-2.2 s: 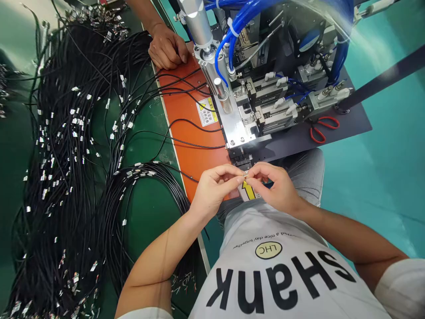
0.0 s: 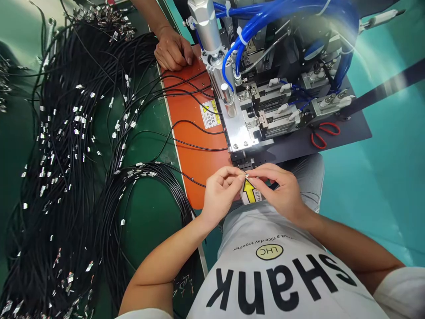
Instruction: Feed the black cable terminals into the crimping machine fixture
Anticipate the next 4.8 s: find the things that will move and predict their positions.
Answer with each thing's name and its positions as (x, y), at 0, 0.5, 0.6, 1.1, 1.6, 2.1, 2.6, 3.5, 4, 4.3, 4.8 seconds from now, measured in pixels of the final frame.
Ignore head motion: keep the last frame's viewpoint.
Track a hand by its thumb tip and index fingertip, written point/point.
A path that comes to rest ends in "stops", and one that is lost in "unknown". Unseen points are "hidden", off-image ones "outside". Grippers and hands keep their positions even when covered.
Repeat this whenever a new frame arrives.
black cable with metal terminal: (189, 178) (189, 179) (189, 179) (189, 177) (186, 178) (187, 178) (192, 171) (195, 161) stops
left hand: (246, 176)/(243, 177) (245, 177)/(241, 178) (244, 176)/(240, 178) (240, 174)/(237, 178) (242, 175)/(239, 180) (242, 176)/(239, 180) (243, 178)/(244, 175) (239, 166)/(246, 161) stops
right hand: (253, 179)/(245, 175) (248, 182)/(248, 185) (247, 182)/(247, 186) (247, 180)/(245, 185) (252, 177)/(242, 171) (248, 179)/(245, 177) (258, 168)/(257, 171) (254, 157)/(255, 158) (254, 156)/(255, 159) (255, 157)/(256, 159) (258, 158)/(257, 159)

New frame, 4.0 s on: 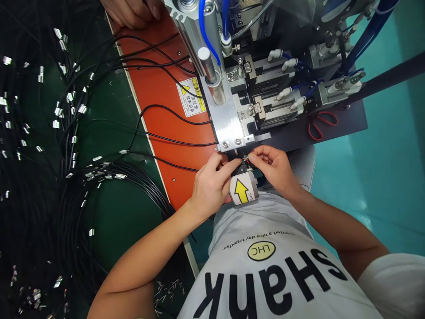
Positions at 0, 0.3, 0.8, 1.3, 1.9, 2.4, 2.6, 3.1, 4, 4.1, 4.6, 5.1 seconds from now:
left hand: (230, 170)/(241, 162) (229, 171)/(240, 161) (232, 170)/(240, 160) (231, 170)/(241, 161) (230, 172)/(241, 161) (231, 170)/(239, 162) (232, 171)/(239, 162) (231, 172)/(240, 161) (233, 170)/(242, 161) (232, 171)/(241, 160) (236, 174)/(244, 161) (210, 191)/(221, 173)

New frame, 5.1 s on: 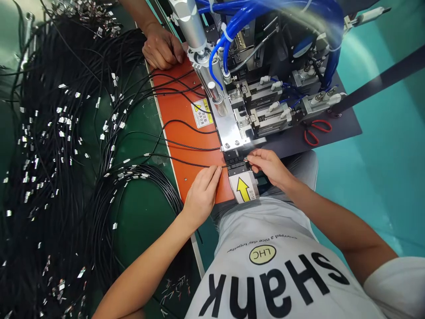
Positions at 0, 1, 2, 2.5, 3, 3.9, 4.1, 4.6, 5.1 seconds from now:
black cable with metal terminal: (186, 163) (184, 134) stops
black cable with metal terminal: hidden hidden hidden (132, 184) (138, 201) (169, 182) (177, 182) (169, 180) (165, 175)
left hand: (214, 185)/(223, 168) (140, 153)/(144, 148) (129, 182)/(138, 182) (153, 205)/(160, 200) (91, 183)/(102, 184) (219, 193)/(220, 186) (233, 187)/(238, 188) (234, 191)/(240, 192) (183, 166)/(190, 173)
right hand: (246, 157)/(249, 161) (269, 161)/(264, 163) (254, 178)/(251, 180) (227, 205)/(229, 208) (186, 206)/(175, 208) (232, 188)/(232, 189) (237, 185)/(239, 187) (241, 186)/(240, 191) (237, 197)/(237, 204)

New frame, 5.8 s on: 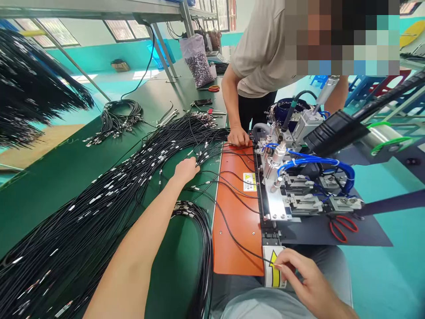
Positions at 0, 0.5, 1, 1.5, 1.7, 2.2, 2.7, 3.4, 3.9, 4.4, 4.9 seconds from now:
black cable with metal terminal: (229, 230) (244, 237) (239, 225) (246, 226) (247, 226) (250, 226) (249, 226) (247, 230) stops
left hand: (200, 167)/(196, 166) (244, 199)/(243, 200) (280, 256)/(281, 262) (289, 258)/(289, 258) (289, 258)/(289, 259) (295, 261)/(292, 263) (290, 257)/(291, 255) (290, 253)/(285, 251) stops
right hand: (282, 267)/(279, 276) (286, 269)/(284, 276) (295, 255)/(292, 257) (294, 256)/(293, 256) (296, 256)/(295, 255) (297, 256)/(296, 254) (294, 256)/(293, 257) (291, 256)/(293, 261) (290, 254)/(291, 258) (296, 253)/(290, 246) (291, 248)/(291, 250)

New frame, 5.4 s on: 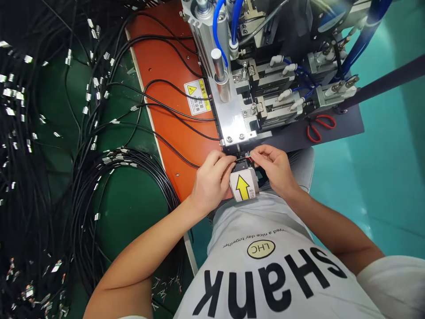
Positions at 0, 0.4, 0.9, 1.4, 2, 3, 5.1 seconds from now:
black cable with metal terminal: (176, 153) (179, 150) (179, 150) (179, 150) (179, 150) (142, 158) hidden
left hand: (233, 165)/(238, 160) (231, 164)/(238, 157) (232, 163)/(239, 158) (230, 166)/(242, 158) (234, 166)/(241, 157) (218, 178)/(225, 173) outside
right hand: (251, 154)/(252, 157) (249, 151)/(251, 155) (250, 152)/(252, 156) (250, 152)/(252, 156) (250, 150)/(254, 155) (244, 158)/(245, 163) unknown

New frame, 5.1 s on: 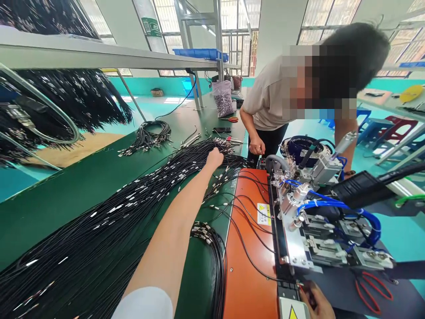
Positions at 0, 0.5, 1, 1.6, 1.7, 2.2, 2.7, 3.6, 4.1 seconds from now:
black cable with metal terminal: hidden (252, 266) (257, 254) stops
black cable with metal terminal: (218, 157) (222, 175) (229, 218) (257, 284) (259, 286) (266, 311) (266, 310) (253, 306) (259, 311)

